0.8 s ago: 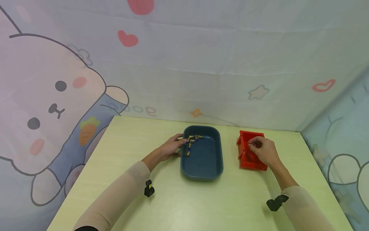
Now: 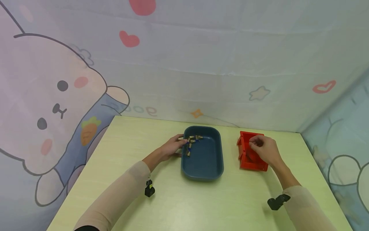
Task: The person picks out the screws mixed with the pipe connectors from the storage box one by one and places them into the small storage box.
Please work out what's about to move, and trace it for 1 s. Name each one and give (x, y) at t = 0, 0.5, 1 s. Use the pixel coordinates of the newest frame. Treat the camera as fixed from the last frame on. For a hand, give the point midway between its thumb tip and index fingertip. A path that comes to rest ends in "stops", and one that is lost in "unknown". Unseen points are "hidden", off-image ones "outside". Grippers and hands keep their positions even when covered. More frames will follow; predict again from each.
right hand: (245, 141) (236, 137) (227, 135)

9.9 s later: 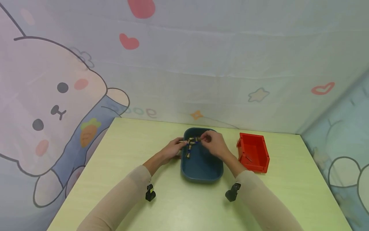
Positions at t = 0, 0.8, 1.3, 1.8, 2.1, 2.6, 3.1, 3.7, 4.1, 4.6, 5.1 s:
thin dark screw: (198, 139) (203, 141) (204, 141) (208, 141) (212, 141) (217, 140) (227, 139) (237, 138) (240, 137) (246, 137) (250, 138)
right hand: (199, 139) (203, 142) (204, 143) (208, 142) (212, 141) (216, 140) (225, 140) (234, 139) (238, 139) (243, 138) (247, 139)

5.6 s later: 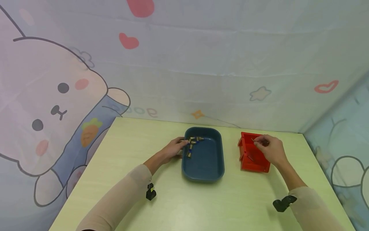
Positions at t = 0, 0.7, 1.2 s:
thin dark screw: (253, 140) (250, 146) (250, 150)

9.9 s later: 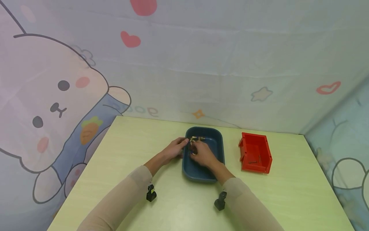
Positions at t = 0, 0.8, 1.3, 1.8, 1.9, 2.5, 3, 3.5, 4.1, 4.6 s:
thin dark screw: hidden hidden (192, 151) (192, 149) (192, 149) (193, 148) (200, 146) (209, 146) (213, 145) (222, 143)
right hand: (189, 150) (189, 149) (190, 149) (190, 148) (190, 147) (192, 146) (198, 146) (207, 145) (211, 144) (218, 142)

